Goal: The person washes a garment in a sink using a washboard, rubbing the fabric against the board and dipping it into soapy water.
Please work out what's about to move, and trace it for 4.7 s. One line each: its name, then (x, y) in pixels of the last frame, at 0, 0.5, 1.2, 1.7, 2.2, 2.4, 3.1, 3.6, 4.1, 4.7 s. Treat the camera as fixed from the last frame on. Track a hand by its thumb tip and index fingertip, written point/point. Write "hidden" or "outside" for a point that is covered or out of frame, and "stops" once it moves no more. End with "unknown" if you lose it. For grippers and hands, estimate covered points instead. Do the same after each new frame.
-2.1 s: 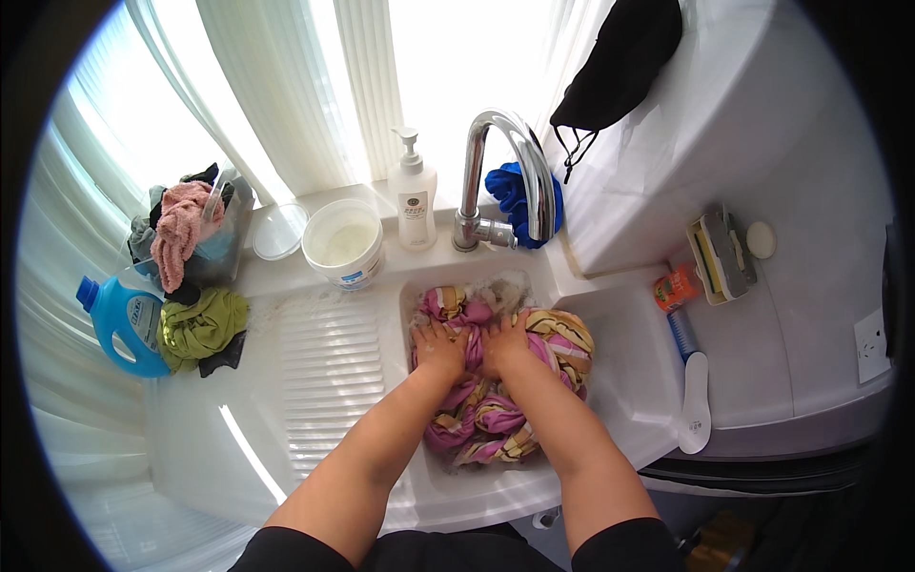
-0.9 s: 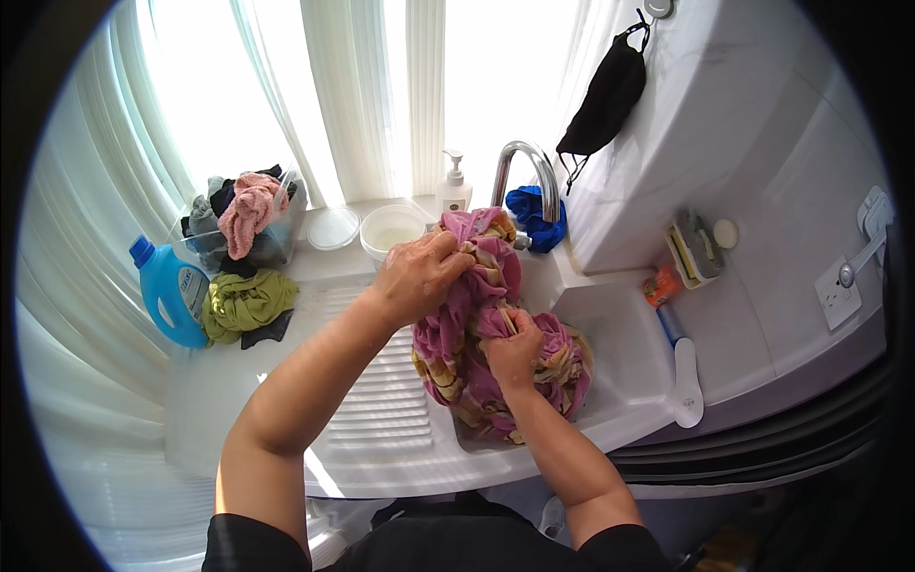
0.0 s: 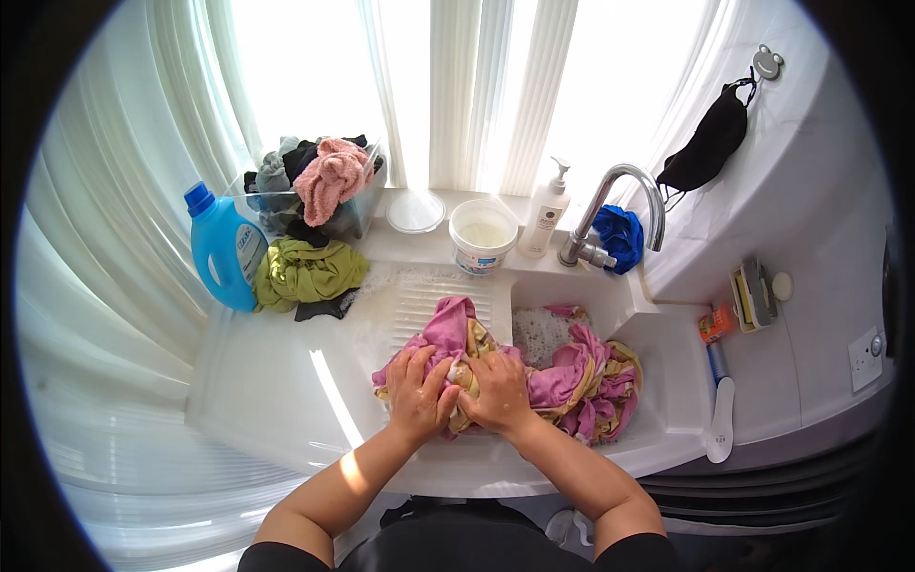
pink and yellow striped garment: (518, 378) (505, 377) (515, 379) (503, 377) (509, 370) (496, 383) (510, 389) (505, 380) (503, 370) (504, 371)
left hand: (457, 373)/(445, 348) (443, 311)/(428, 313) (462, 370)/(440, 350) (461, 318)/(437, 320) (438, 297)/(413, 275) (414, 329)/(384, 319) (439, 388)/(415, 343) (432, 363)/(428, 351) (442, 325)/(433, 313) (434, 336)/(429, 323)
right hand: (455, 377)/(464, 351) (443, 333)/(457, 316) (449, 404)/(461, 347) (448, 351)/(463, 315) (438, 333)/(472, 312) (456, 340)/(493, 311) (438, 424)/(453, 375) (427, 403)/(436, 346) (425, 361)/(441, 323) (429, 365)/(439, 313)

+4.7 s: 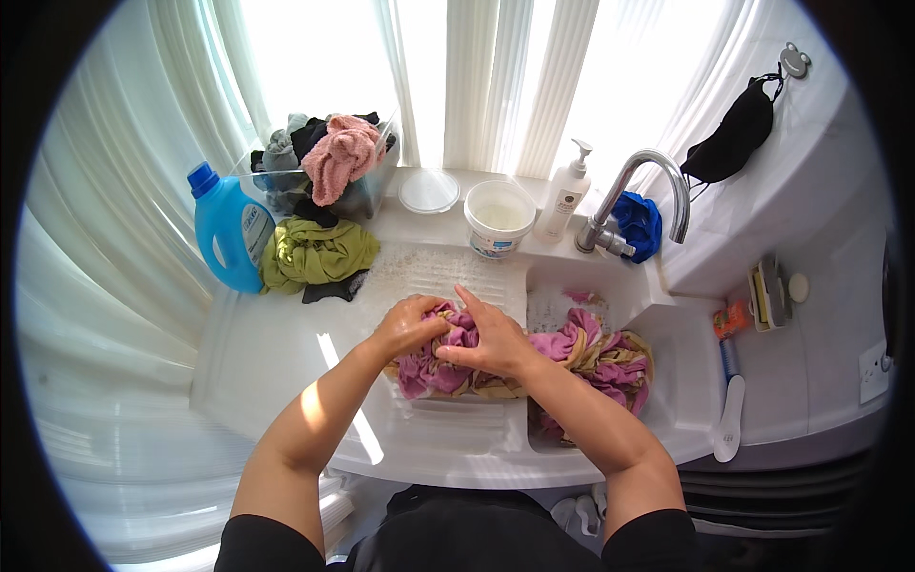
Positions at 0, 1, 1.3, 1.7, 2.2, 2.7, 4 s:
pink and yellow striped garment: (518, 363) (525, 355) (537, 379) (529, 357) (531, 354) (532, 366) (530, 377)
left hand: (448, 324)/(442, 311) (448, 301)/(437, 302) (448, 396)/(442, 369) (450, 286)/(432, 284) (458, 306)/(448, 308) (467, 372)/(448, 341) (452, 384)/(442, 374)
right hand: (441, 355)/(453, 301) (449, 319)/(463, 307) (457, 417)/(465, 346) (448, 320)/(471, 287) (454, 349)/(464, 310) (452, 395)/(460, 339) (452, 409)/(465, 373)

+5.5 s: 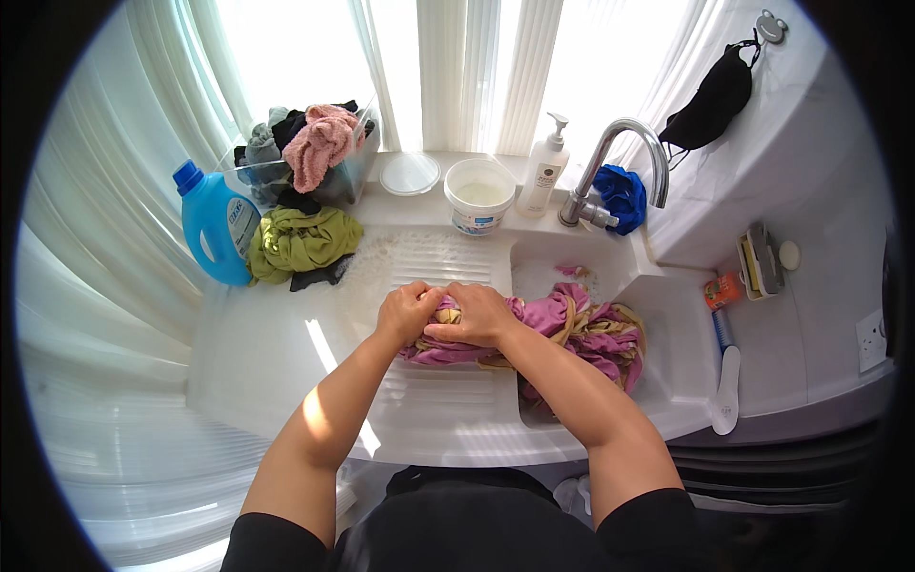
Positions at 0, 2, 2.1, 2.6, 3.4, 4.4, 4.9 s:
pink and yellow striped garment: (529, 335) (564, 370) (564, 363) (579, 345) (566, 355) (600, 330) (577, 359)
left hand: (437, 291)/(431, 299) (528, 340)/(521, 328) (538, 327)/(533, 319) (537, 312)/(538, 291) (532, 346)/(541, 295) (529, 263)/(534, 259) (555, 306)/(544, 265)
right hand: (434, 337)/(447, 297) (545, 349)/(552, 322) (546, 342)/(550, 319) (592, 316)/(606, 312) (551, 344)/(549, 298) (651, 302)/(655, 287) (555, 337)/(578, 288)

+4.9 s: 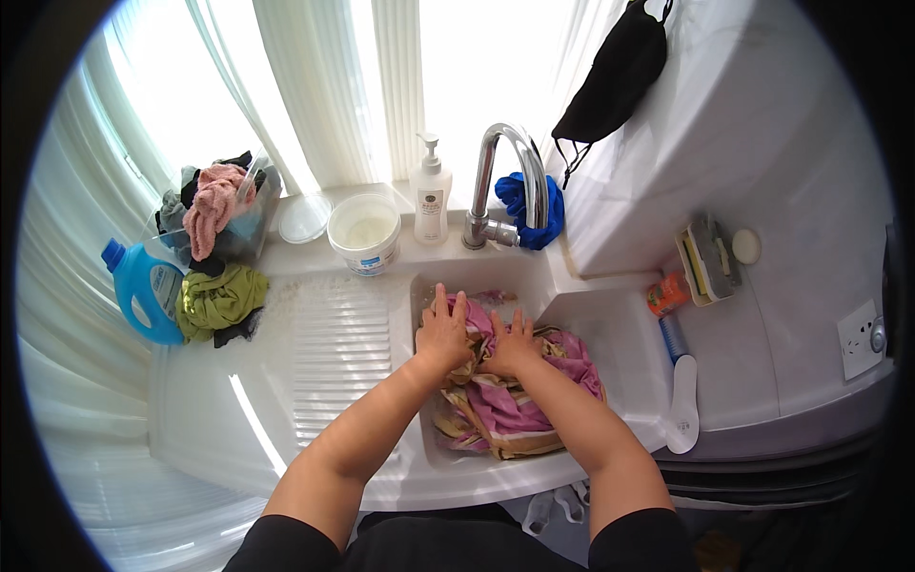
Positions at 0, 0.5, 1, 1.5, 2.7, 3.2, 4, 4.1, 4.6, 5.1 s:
pink and yellow striped garment: (503, 389) (506, 391) (464, 376) (415, 392) (427, 381) (422, 392) (434, 379) (425, 383) (445, 381) (434, 382)
left hand: (469, 336)/(454, 294) (454, 340)/(452, 330) (426, 352)/(413, 304) (311, 359)/(303, 318) (329, 330)/(321, 333) (346, 398)/(331, 401) (337, 319)/(326, 321) (340, 347)/(327, 341) (332, 316)/(317, 313) (337, 337)/(327, 340)
right hand: (477, 368)/(500, 311) (467, 359)/(477, 344) (455, 348)/(458, 305) (378, 327)/(400, 298) (338, 354)/(349, 330) (348, 412)/(350, 389) (337, 345)/(354, 328) (340, 373)/(355, 343) (341, 340)/(361, 312) (339, 363)/(353, 335)

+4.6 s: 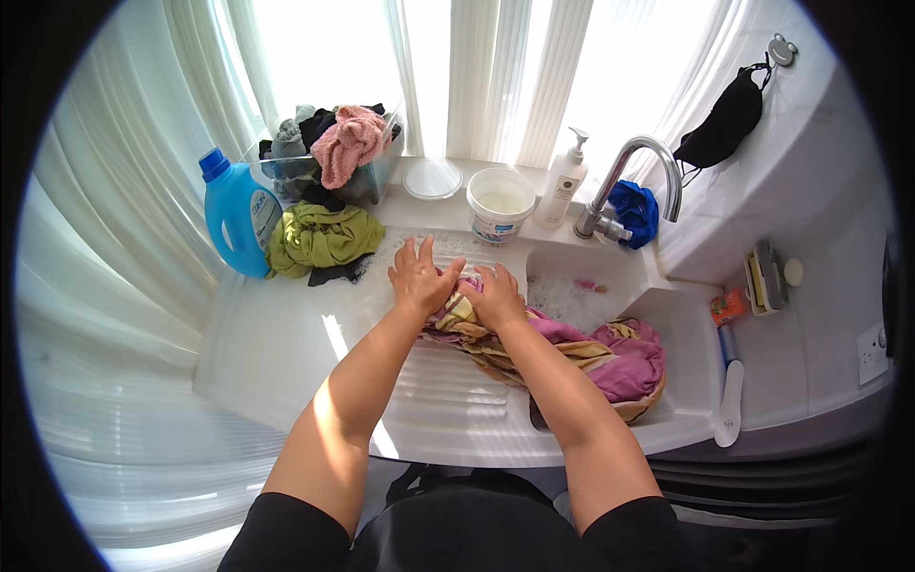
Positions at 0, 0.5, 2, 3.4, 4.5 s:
pink and yellow striped garment: (546, 349) (540, 347) (541, 357) (543, 347) (585, 355)
left hand: (452, 274)/(434, 269) (454, 294)/(440, 296) (469, 365)/(454, 328) (459, 323)/(451, 328) (550, 305)/(535, 286)
right hand: (455, 298)/(474, 276) (451, 319)/(468, 295) (453, 388)/(463, 328) (453, 368)/(471, 332) (584, 327)/(608, 315)

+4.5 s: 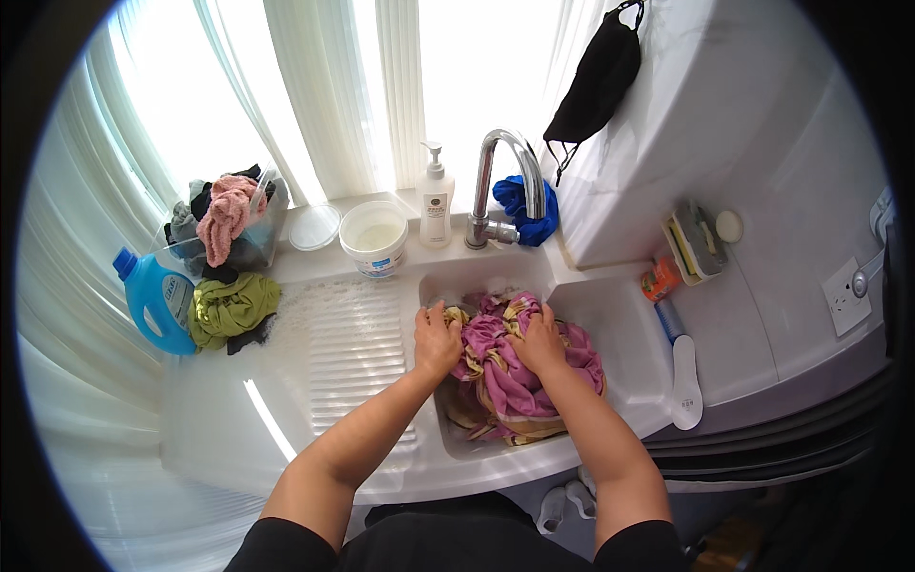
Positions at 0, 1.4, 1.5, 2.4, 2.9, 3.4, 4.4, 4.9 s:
pink and yellow striped garment: (512, 366) (448, 366) (433, 375) (446, 380) (442, 394) (441, 400) (447, 376) (459, 365)
left hand: (461, 324)/(444, 306) (341, 297)/(346, 263) (318, 302)/(320, 269) (362, 353)/(346, 342) (365, 401)/(343, 410) (374, 416)/(354, 397) (352, 355)/(339, 343) (350, 321)/(340, 316)
right hand: (506, 337)/(532, 319) (457, 337)/(444, 306) (424, 346)/(406, 325) (370, 359)/(376, 327) (377, 440)/(360, 397) (382, 444)/(374, 419) (355, 393)/(354, 343) (347, 349)/(365, 318)

